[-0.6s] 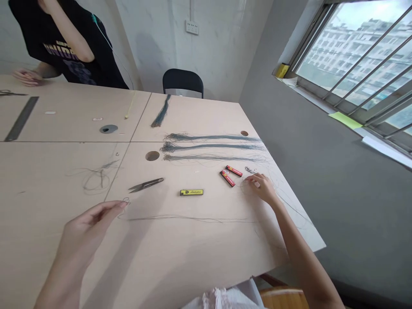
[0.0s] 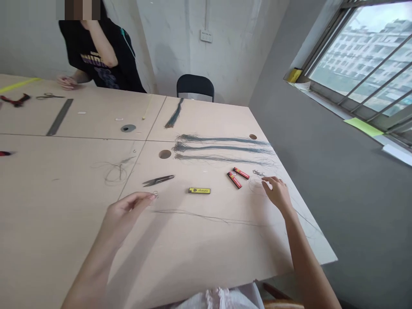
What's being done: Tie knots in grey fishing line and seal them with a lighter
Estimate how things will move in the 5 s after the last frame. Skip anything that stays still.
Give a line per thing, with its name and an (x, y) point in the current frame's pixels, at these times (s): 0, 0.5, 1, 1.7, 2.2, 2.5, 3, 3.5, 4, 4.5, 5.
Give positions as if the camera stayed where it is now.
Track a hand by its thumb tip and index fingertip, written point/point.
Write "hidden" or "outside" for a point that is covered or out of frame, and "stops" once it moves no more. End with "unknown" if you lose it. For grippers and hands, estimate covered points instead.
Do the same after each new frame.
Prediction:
grey fishing line strand: (200, 215) (197, 206) (198, 205) (196, 206) (198, 205) stops
left hand: (155, 198)/(153, 198) (193, 200)/(193, 208) (195, 201)/(197, 208) (191, 203)/(194, 209) (194, 204)/(196, 209) (193, 201)/(193, 210) (194, 204)/(197, 208) (197, 203)/(200, 211) (193, 205)/(196, 212) (194, 206)/(196, 211) (198, 206)/(199, 212)
right hand: (261, 182)/(258, 183) (198, 207)/(196, 207) (199, 203)/(197, 206) (198, 201)/(196, 205) (200, 200)/(197, 204) (200, 201)/(198, 207) (202, 198)/(201, 203) (202, 199)/(201, 204) stops

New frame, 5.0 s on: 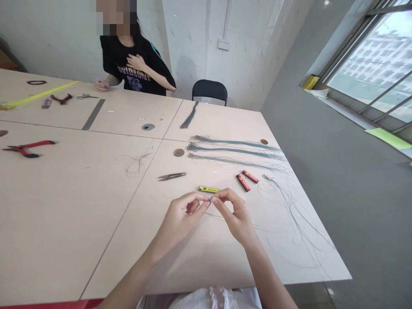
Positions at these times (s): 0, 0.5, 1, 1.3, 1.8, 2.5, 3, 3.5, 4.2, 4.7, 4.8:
grey fishing line strand: (211, 202) (202, 196) (219, 200) (233, 225) (227, 218) (234, 213) (270, 203) (257, 201) (255, 209) stops
left hand: (210, 201)/(210, 208) (165, 182)/(161, 179) (131, 177)/(126, 178) (179, 181)/(175, 181) (225, 193)/(226, 197) (231, 197)/(229, 201) (209, 206)/(205, 214) (203, 205)/(200, 215) (203, 207)/(200, 216) (208, 210)/(204, 216) (210, 207)/(207, 212)
right hand: (215, 197)/(212, 201) (233, 207)/(236, 230) (359, 232)/(358, 251) (321, 217)/(326, 233) (226, 199)/(222, 192) (233, 193)/(229, 198) (312, 178)/(310, 181) (263, 173)/(267, 177) (285, 179)/(278, 171) (280, 169)/(276, 164) (280, 168)/(275, 160)

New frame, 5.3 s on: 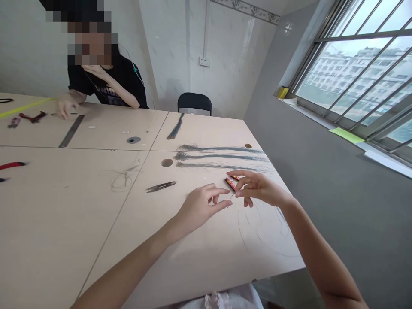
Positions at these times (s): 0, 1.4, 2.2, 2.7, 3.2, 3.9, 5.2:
yellow lighter: (199, 195) (199, 195) (199, 195) (199, 195) (199, 195) (199, 195) (192, 159)
grey fishing line strand: (239, 216) (281, 197) (273, 184) (282, 199) (277, 192) (270, 196) (270, 196)
left hand: (232, 200)/(230, 197) (235, 161)/(230, 161) (264, 162)/(258, 166) (258, 172)/(258, 166) unknown
right hand: (236, 193)/(226, 175) (316, 220)/(311, 220) (284, 191)/(275, 195) (314, 223)/(307, 230) (298, 200)/(294, 204) (210, 196)/(205, 194) (184, 160)/(187, 162)

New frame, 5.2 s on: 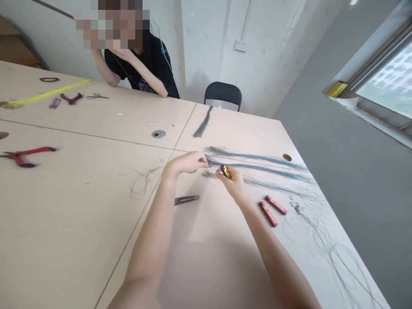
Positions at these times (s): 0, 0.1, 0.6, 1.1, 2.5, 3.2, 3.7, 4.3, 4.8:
yellow lighter: (225, 172) (222, 169) (227, 164) (230, 164) (262, 162) (267, 163) (266, 164) (269, 161) (272, 157)
grey fishing line strand: (210, 165) (210, 165) (214, 164) (214, 162) (236, 155) (237, 155) (237, 155) (243, 155) (245, 153)
left hand: (207, 166)/(203, 171) (207, 167)/(205, 170) (210, 167)/(210, 168) (210, 169)/(208, 172) (235, 151)/(231, 161) (234, 152)/(229, 161) (234, 149)/(230, 162) (238, 154)/(240, 160) (234, 146)/(239, 155)
right hand: (216, 173)/(217, 174) (211, 168)/(212, 170) (213, 163)/(213, 166) (217, 160)/(217, 162) (239, 158)/(235, 161) (239, 157)/(236, 162) (242, 158)/(240, 165) (245, 155)/(243, 164) (249, 152)/(246, 162)

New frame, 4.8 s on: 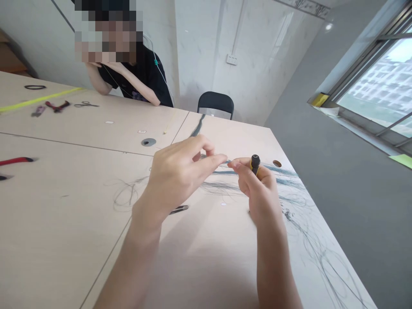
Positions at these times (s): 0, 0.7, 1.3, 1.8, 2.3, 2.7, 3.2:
yellow lighter: (255, 166) (266, 171) (263, 178) (255, 182) (251, 183) (258, 181) (264, 180)
left hand: (217, 156)/(224, 163) (222, 141)/(237, 165) (230, 147)/(221, 175) (223, 154)/(221, 168) (223, 158)/(221, 169) (228, 160)/(219, 172) (227, 161)/(219, 172)

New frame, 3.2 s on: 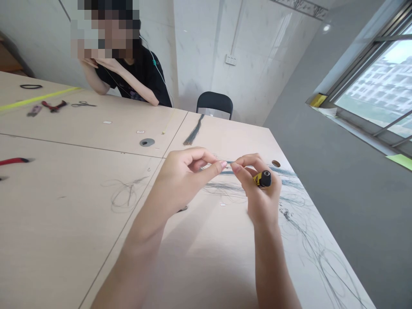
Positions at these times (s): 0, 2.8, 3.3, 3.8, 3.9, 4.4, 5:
yellow lighter: (263, 179) hidden hidden (290, 187) (263, 180) (257, 179) (235, 166)
grey fishing line strand: (229, 164) (222, 173) (222, 170) (229, 166) (226, 169) (225, 173) (217, 158)
left hand: (225, 161)/(217, 172) (221, 169)/(216, 180) (221, 167)/(216, 179) (220, 162)/(214, 174) (222, 163)/(215, 175) (222, 168)/(216, 181) (215, 157)/(212, 166)

